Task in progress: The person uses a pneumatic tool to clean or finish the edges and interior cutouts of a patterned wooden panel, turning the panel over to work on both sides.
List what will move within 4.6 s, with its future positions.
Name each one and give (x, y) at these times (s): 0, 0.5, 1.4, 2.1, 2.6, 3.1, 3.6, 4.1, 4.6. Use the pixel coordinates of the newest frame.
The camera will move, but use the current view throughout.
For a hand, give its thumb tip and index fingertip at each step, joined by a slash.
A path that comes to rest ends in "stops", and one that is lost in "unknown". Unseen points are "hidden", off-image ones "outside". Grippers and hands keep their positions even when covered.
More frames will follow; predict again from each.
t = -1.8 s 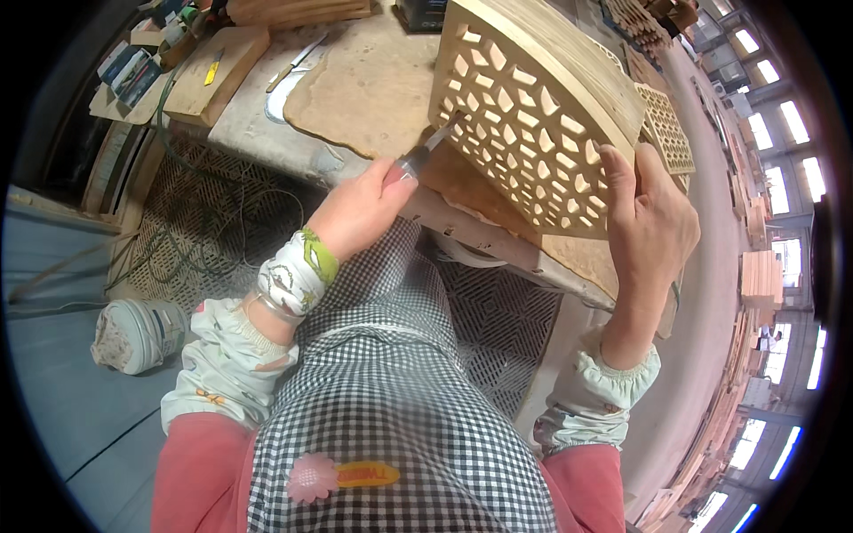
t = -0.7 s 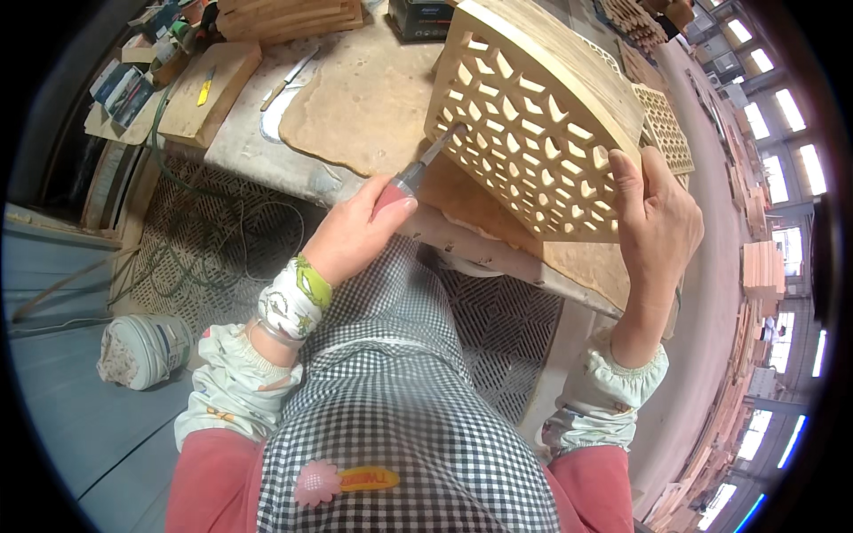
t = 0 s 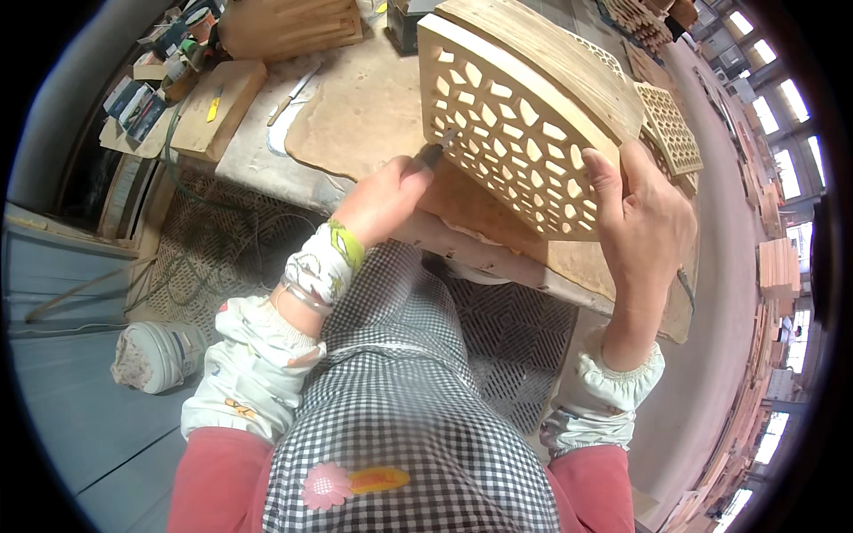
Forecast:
wooden lattice panel: (513, 140) (529, 151) (556, 171) (550, 202) (535, 161) (509, 143) (425, 97) (466, 148) (495, 145)
red and black pneumatic file tool: (426, 157) (368, 251) (361, 261) (361, 262) (360, 260) (360, 263) (359, 263) (357, 260) (363, 249)
left hand: (422, 174)/(408, 173) (365, 279)/(363, 264) (356, 291)/(355, 271) (353, 289)/(358, 281) (348, 285)/(352, 282) (351, 289)/(356, 282) (351, 285)/(358, 276) (348, 284)/(355, 279) (339, 284)/(346, 274)
right hand: (587, 147)/(623, 193) (626, 175)/(648, 161) (657, 193)/(651, 169) (647, 250)/(665, 235) (648, 206)/(649, 180) (633, 161)/(632, 134) (554, 150)/(557, 122) (575, 172)/(599, 128) (582, 203)/(594, 176)

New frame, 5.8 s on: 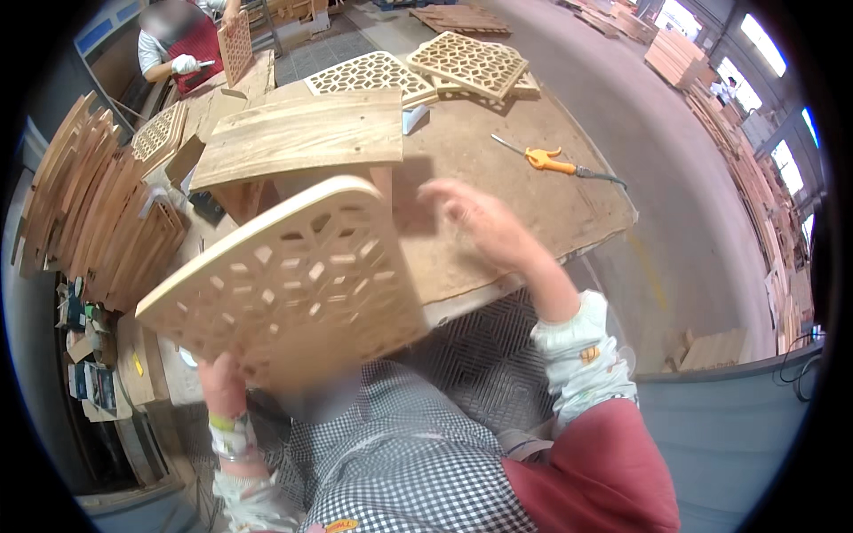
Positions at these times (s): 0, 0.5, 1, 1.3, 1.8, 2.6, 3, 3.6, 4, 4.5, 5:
wooden lattice panel: (293, 286) (228, 437) (239, 454) (230, 447) (238, 450) (215, 378) (216, 349) (35, 203) (54, 164) stops
orange air blow gun: (546, 160) (546, 160) (537, 190) (429, 366) (302, 475) (430, 232) (443, 222) (446, 218) (450, 218) (438, 194) (451, 211)
wooden lattice panel: (468, 63) (468, 63) (468, 63) (468, 63) (468, 63) (468, 63) (468, 63) (468, 63) (468, 63) (468, 63) (447, 50)
left hand: (226, 350)/(221, 320) (216, 500)/(208, 485) (226, 510)/(223, 501) (222, 506)/(216, 494) (228, 500)/(221, 492) (198, 475)/(176, 459) (197, 442)/(182, 425) unknown
right hand: (460, 208)/(455, 185) (563, 172)/(554, 157) (563, 170)/(555, 157) (476, 299)/(471, 286) (342, 432)/(340, 420) (467, 227)/(465, 197) (473, 230)/(472, 203) (474, 233)/(473, 210) (476, 237)/(477, 213) (458, 190)/(459, 167) (482, 83)/(491, 85)

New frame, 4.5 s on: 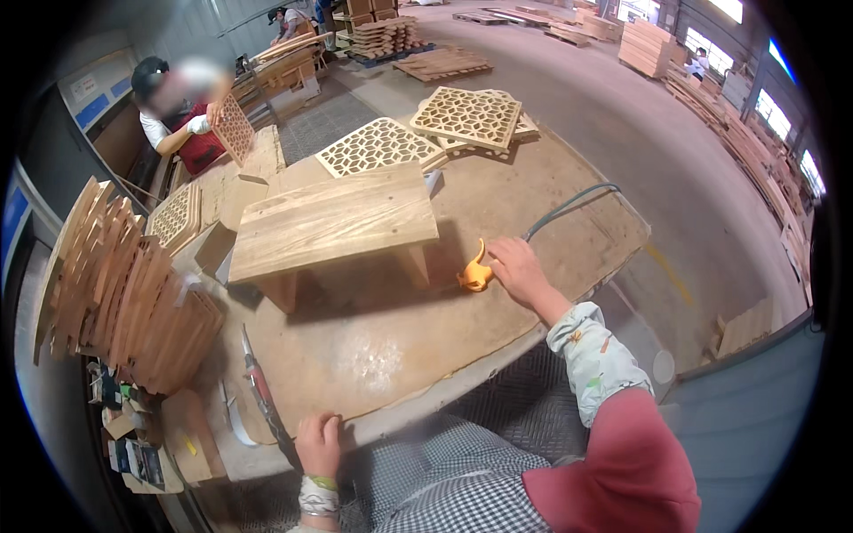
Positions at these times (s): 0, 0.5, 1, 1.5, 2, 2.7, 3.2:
orange air blow gun: (476, 273) (489, 287) stops
wooden lattice panel: (467, 116) (462, 115) (474, 139) (522, 149) (533, 329) (344, 398) (362, 423)
left hand: (330, 420)/(328, 418) (346, 412)/(334, 402) (347, 415)/(336, 406) (346, 403)/(338, 397) (345, 402)/(339, 394) (360, 502)/(360, 496) (278, 532)/(284, 527)
right hand: (494, 265)/(492, 242) (499, 144)/(506, 142) (515, 166)/(530, 160) (583, 160)/(586, 148) (628, 226)/(633, 203) (447, 355)/(445, 338) (506, 353)/(499, 348)

